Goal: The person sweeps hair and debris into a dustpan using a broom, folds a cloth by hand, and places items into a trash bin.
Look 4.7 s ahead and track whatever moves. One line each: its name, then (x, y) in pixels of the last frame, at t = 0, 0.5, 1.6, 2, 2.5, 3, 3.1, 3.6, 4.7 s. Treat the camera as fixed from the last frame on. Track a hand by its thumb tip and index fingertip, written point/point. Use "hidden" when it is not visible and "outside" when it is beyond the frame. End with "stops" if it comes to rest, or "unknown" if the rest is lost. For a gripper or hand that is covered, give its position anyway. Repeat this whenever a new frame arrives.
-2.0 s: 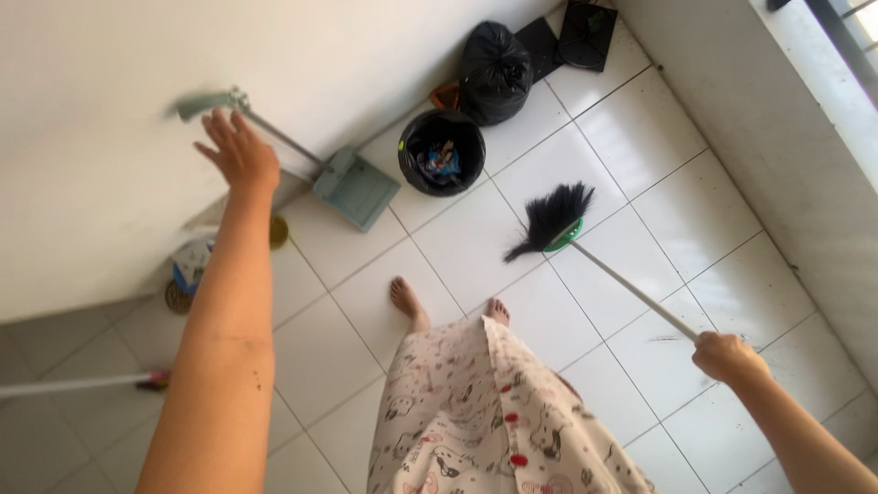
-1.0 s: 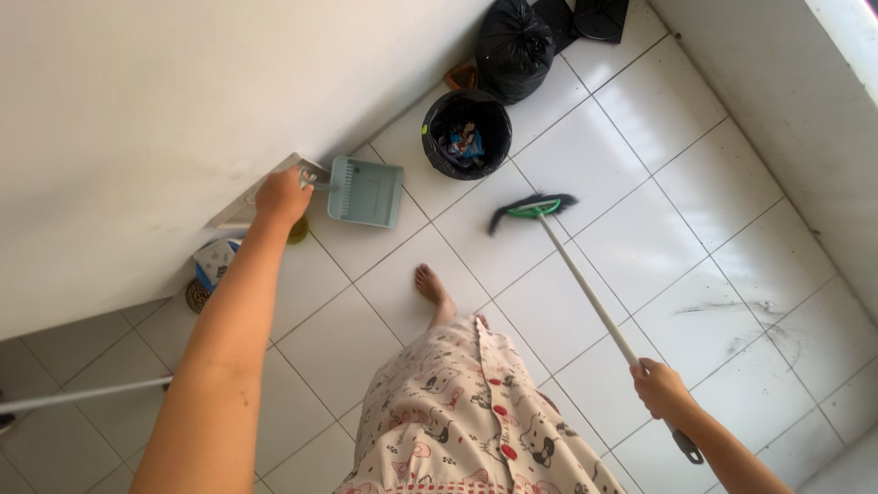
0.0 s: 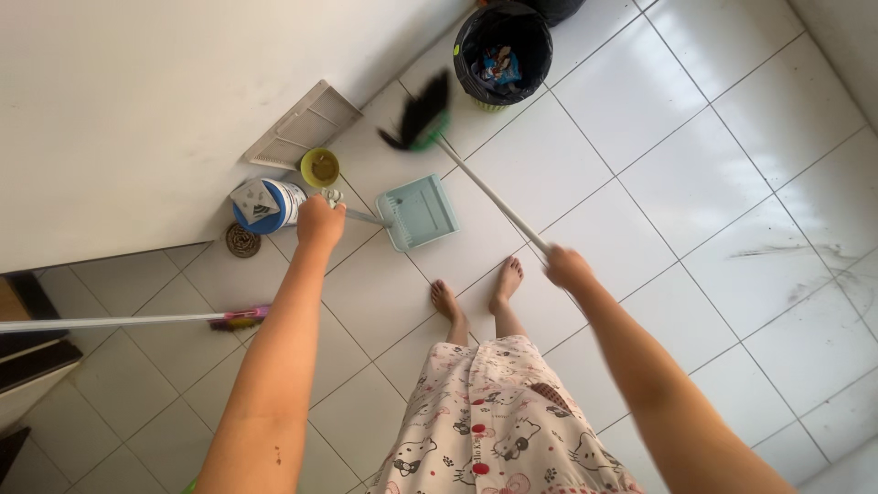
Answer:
green broom with black bristles and white handle: (431, 132) (428, 93) (397, 144) (517, 202) (411, 150) (553, 223) (586, 221) (385, 195) (745, 132)
gray-blue long-handled dustpan: (414, 213) (440, 218) (456, 265) (456, 263) (442, 276) (412, 284) (410, 283) (440, 282) (704, 138)
left hand: (344, 206)/(329, 207) (353, 208)/(339, 207) (334, 262)/(318, 263) (333, 264)/(318, 264) (320, 282)/(306, 285) (287, 296)/(272, 303) (286, 297)/(271, 304) (300, 304)/(279, 311) (552, 113)/(533, 115)
right hand: (552, 265)/(554, 260) (556, 267)/(556, 260) (523, 285)/(521, 284) (644, 354)/(643, 347) (529, 287)/(532, 286) (702, 378)/(699, 374) (729, 383)/(729, 382) (550, 285)/(547, 276) (766, 301)/(766, 298)

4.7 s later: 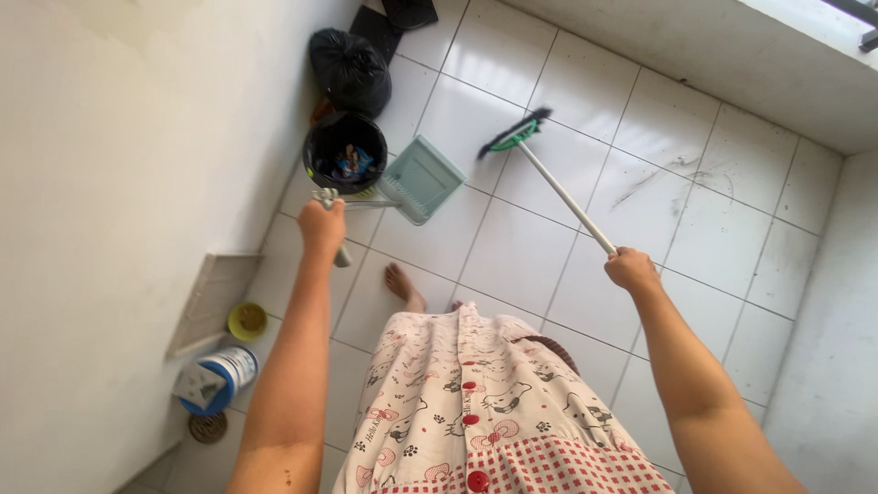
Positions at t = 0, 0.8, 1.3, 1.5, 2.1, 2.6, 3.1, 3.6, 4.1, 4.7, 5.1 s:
green broom with black bristles and white handle: (516, 137) (536, 173) (523, 158) (514, 149) (319, 163) (389, 162) (349, 165) (331, 155) (426, 169) (329, 183) (462, 142)
gray-blue long-handled dustpan: (418, 181) (487, 115) (421, 105) (410, 100) (406, 88) (401, 64) (413, 64) (421, 66) (434, 66) (448, 60) (450, 62)
left hand: (340, 203)/(331, 210) (390, 120)/(388, 134) (335, 119)/(333, 133) (316, 115)/(314, 130) (278, 99)/(275, 113) (265, 79)/(262, 91) (265, 71)/(263, 84) (285, 67)/(281, 81) (294, 60)/(288, 75) (298, 48)/(295, 63) (310, 48)/(304, 63)
right hand: (613, 257)/(617, 254) (598, 272)/(601, 278) (590, 257)/(596, 264) (601, 264)/(604, 266) (458, 226)/(458, 222) (551, 254)/(550, 251) (500, 240)/(497, 239) (507, 255)/(507, 257) (559, 271)/(558, 267) (468, 239)/(467, 236) (583, 244)/(582, 240)

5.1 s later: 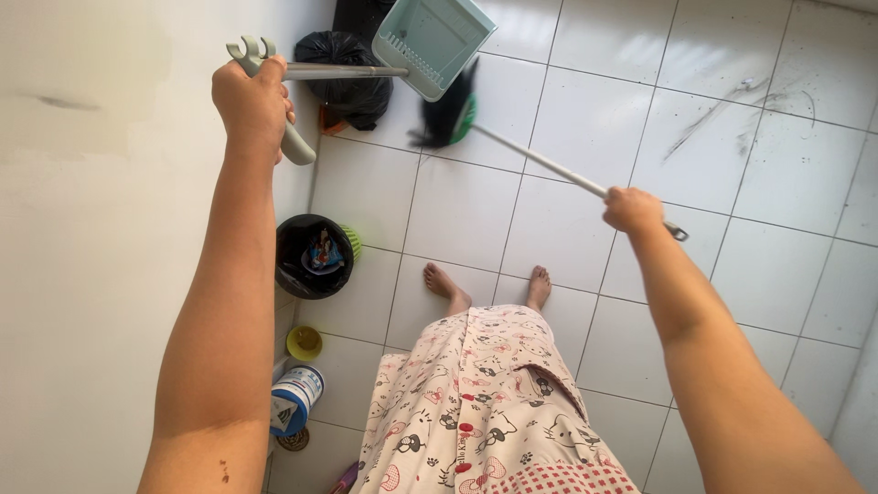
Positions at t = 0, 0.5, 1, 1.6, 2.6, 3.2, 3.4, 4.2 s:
green broom with black bristles and white handle: (465, 119) (373, 147) (491, 150) (396, 198) (466, 201) (568, 221) (652, 182) (402, 200)
gray-blue long-handled dustpan: (431, 41) (446, 35) (470, 37) (463, 47) (464, 70) (470, 79) (470, 77) (418, 71)
left hand: (278, 58)/(275, 76) (288, 46)/(281, 64) (286, 64)/(285, 77) (297, 67)/(296, 74) (296, 107)/(296, 114) (301, 108)/(300, 112) (304, 105)/(303, 111) (258, 137)/(258, 147)
right hand: (612, 208)/(611, 203) (562, 262)/(563, 253) (656, 235)/(653, 226) (596, 266)/(591, 254) (703, 302)/(693, 284) (811, 294)/(800, 284) outside (553, 247)/(549, 245)

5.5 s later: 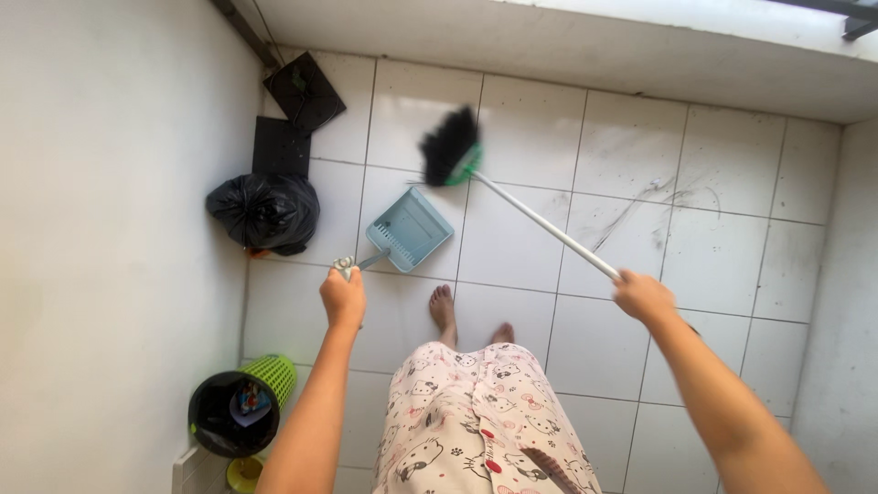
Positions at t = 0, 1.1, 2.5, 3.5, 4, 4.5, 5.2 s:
green broom with black bristles and white handle: (465, 166) (549, 137) (610, 153) (617, 193) (647, 296) (722, 192) (668, 216)
gray-blue long-handled dustpan: (407, 231) (393, 195) (416, 197) (418, 258) (550, 211) (662, 218) (672, 190)
left hand: (355, 269)/(348, 274) (338, 219)/(326, 224) (295, 217)/(279, 222) (273, 308)/(259, 304) (418, 218)/(404, 212) (560, 180)/(543, 180) (607, 135)/(587, 135)
right hand: (614, 280)/(616, 281) (675, 258)/(677, 259) (729, 343)/(727, 340) (721, 320)/(720, 320) outside (643, 316)/(632, 318) (640, 350)/(633, 356)

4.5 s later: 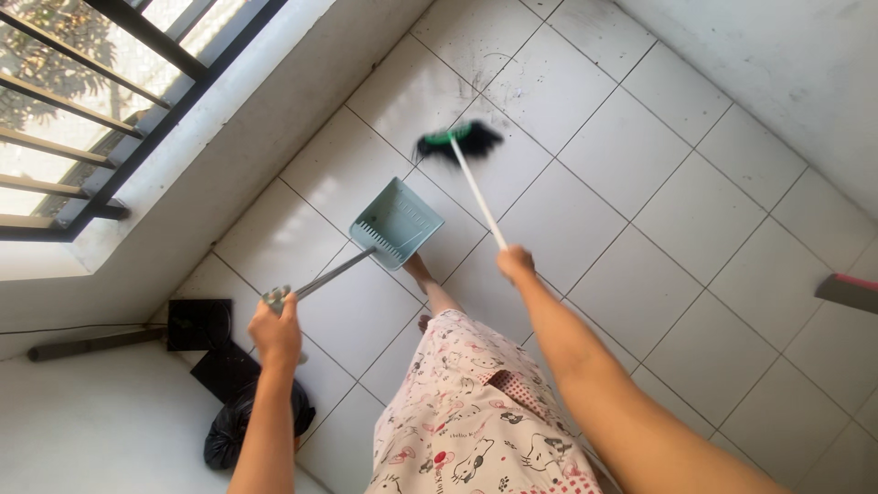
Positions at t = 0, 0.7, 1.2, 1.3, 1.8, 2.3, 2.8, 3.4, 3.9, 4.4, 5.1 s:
green broom with black bristles and white handle: (450, 137) (448, 181) (407, 98) (451, 111) (451, 79) (503, 66) (636, 100) (495, 37) (593, 43) outside outside
gray-blue long-handled dustpan: (395, 225) (393, 194) (360, 182) (365, 172) (435, 101) (422, 96) (448, 77) (471, 88) (471, 84) (483, 78) (463, 74)
left hand: (291, 295)/(289, 301) (307, 223)/(301, 233) (292, 223)/(285, 235) (303, 212)/(297, 223) (361, 162)/(355, 174) (367, 154)/(365, 168) (374, 151)/(374, 163) (401, 156)/(400, 168) (421, 157)/(421, 172) (435, 165)/(438, 180) (418, 140)/(416, 154)
right hand: (509, 256)/(508, 263) (532, 280)/(538, 286) (579, 187)/(582, 193) (646, 190)/(649, 191) (576, 135)/(578, 141) (764, 109)/(767, 112) (782, 152)/(795, 162) (618, 79)/(623, 82) (868, 16)/(864, 21) outside/(652, 6) (624, 4)/(624, 19)

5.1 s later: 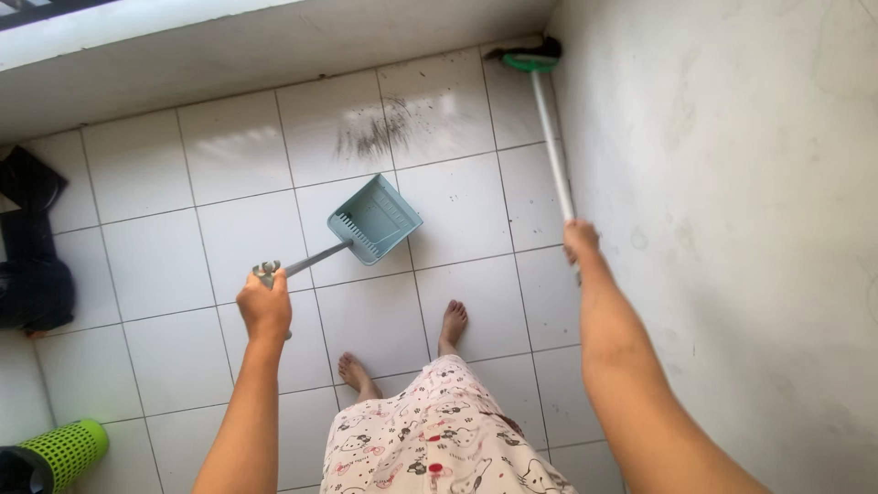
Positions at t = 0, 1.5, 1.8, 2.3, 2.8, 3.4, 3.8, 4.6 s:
green broom with black bristles and white handle: (531, 63) (474, 101) (394, 49) (451, 40) (491, 37) (422, 33) (464, 73) (391, 30)
gray-blue long-handled dustpan: (375, 220) (302, 140) (299, 128) (301, 121) (307, 119) (311, 122) (302, 131) (300, 125)
left hand: (281, 270)/(274, 280) (262, 148)/(258, 149) (263, 139)/(261, 141) (264, 136)/(261, 136) (270, 130)/(267, 132) (275, 130)/(272, 132) (273, 133)/(269, 137) (276, 137)/(273, 139)
right hand: (569, 224)/(563, 234) (402, 193)/(399, 196) (388, 217)/(381, 218) (411, 179)/(405, 187) (441, 230)/(436, 236) (412, 239)/(401, 236) (410, 209)/(403, 215) (409, 182)/(406, 196)

